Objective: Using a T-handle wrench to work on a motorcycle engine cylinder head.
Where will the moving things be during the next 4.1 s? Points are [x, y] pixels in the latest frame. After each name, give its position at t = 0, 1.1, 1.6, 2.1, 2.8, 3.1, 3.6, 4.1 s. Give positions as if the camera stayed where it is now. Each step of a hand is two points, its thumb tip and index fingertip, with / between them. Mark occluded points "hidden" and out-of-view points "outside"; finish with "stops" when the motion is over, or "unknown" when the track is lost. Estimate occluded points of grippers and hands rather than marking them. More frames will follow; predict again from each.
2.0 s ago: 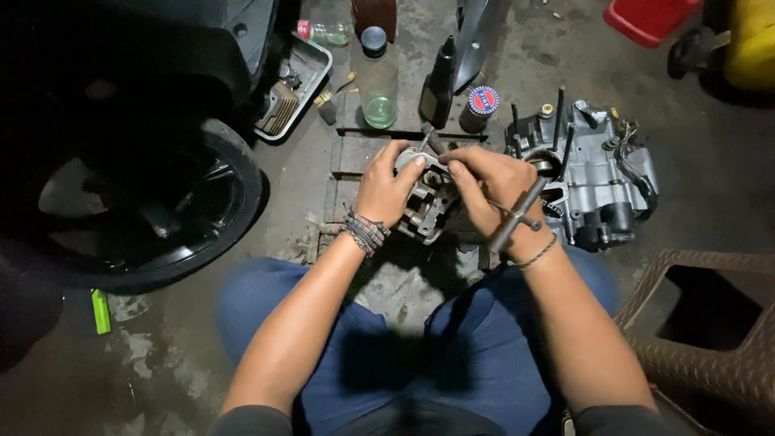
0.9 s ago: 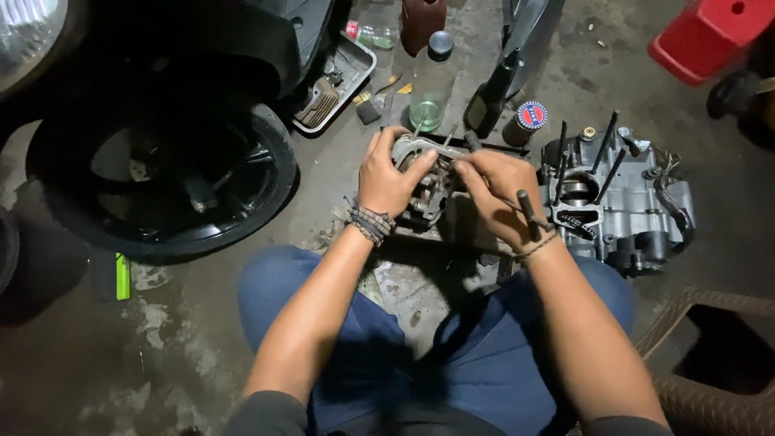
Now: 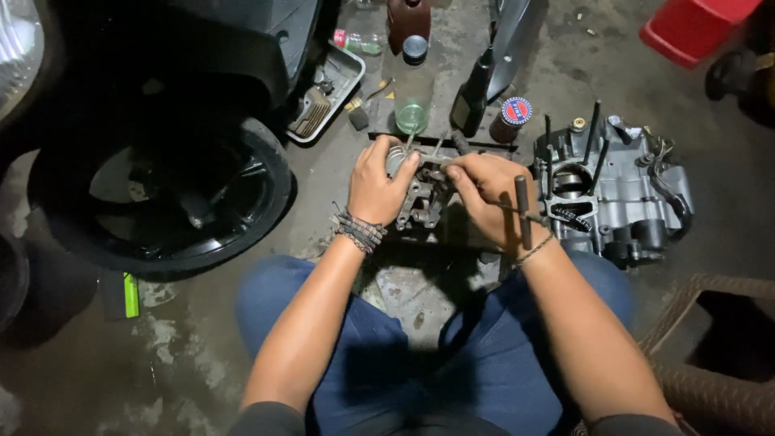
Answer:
T-handle wrench: [518, 212] [507, 206] [514, 207] [523, 196] [515, 217] [516, 215] stops

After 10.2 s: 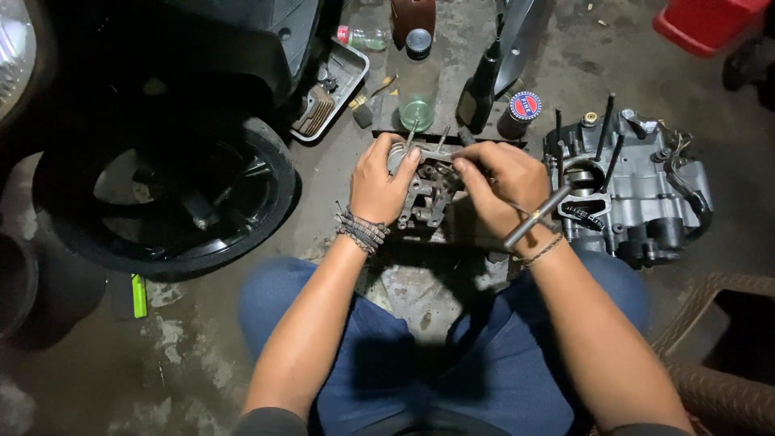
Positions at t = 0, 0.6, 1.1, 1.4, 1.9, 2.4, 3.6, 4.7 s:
T-handle wrench: [529, 214] [532, 209] [536, 215] [539, 209] [535, 200] [541, 196] [542, 199] [531, 201]
left hand: [417, 150]/[405, 147] [415, 149]/[403, 147] [420, 152]/[404, 147] [423, 156]/[407, 148] [430, 162]/[415, 151] [430, 161]/[413, 148] [435, 171]/[418, 152] [439, 175]/[421, 155]

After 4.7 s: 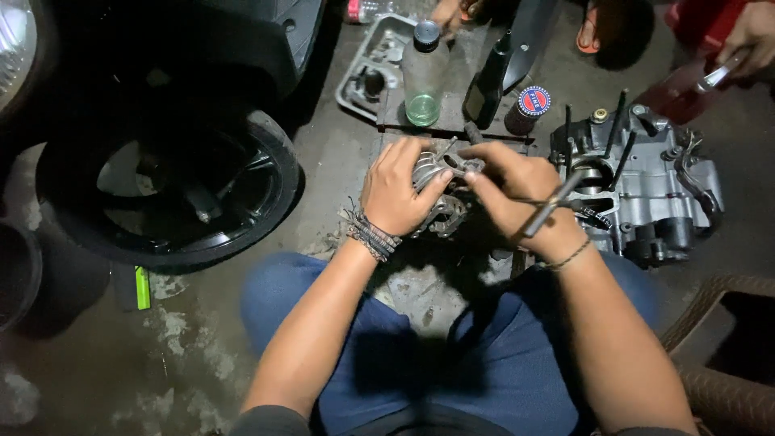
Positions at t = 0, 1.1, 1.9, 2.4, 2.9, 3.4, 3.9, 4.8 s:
T-handle wrench: [547, 202] [544, 209] [566, 192] [561, 200] [537, 202] [558, 196] [559, 193] [558, 201]
right hand: [477, 176]/[468, 157] [478, 180]/[470, 164] [505, 154]/[487, 150] [497, 165]/[484, 157] [479, 170]/[479, 125] [487, 168]/[488, 120] [495, 162]/[488, 126] [500, 161]/[495, 116]

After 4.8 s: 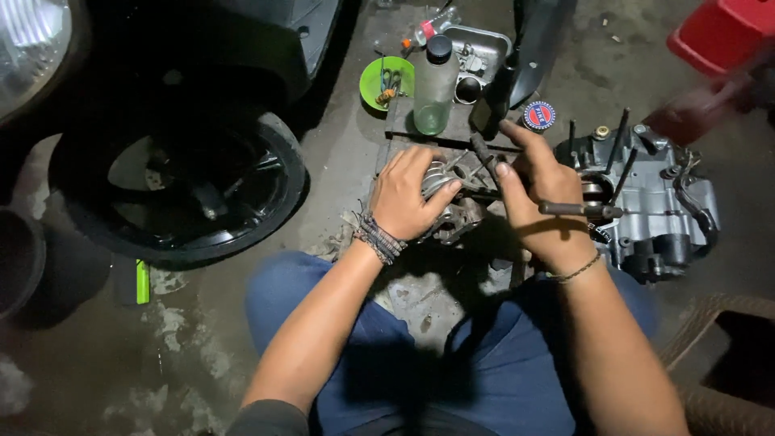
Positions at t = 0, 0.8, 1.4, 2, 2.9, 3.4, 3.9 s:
T-handle wrench: [564, 208] [562, 210] [538, 217] [545, 217] [538, 219] [554, 209] [565, 194]
right hand: [507, 169]/[503, 124] [495, 172]/[490, 135] [478, 189]/[474, 166] [479, 182]/[472, 164] [477, 187]/[474, 171] [488, 177]/[483, 152] [500, 170]/[501, 127]

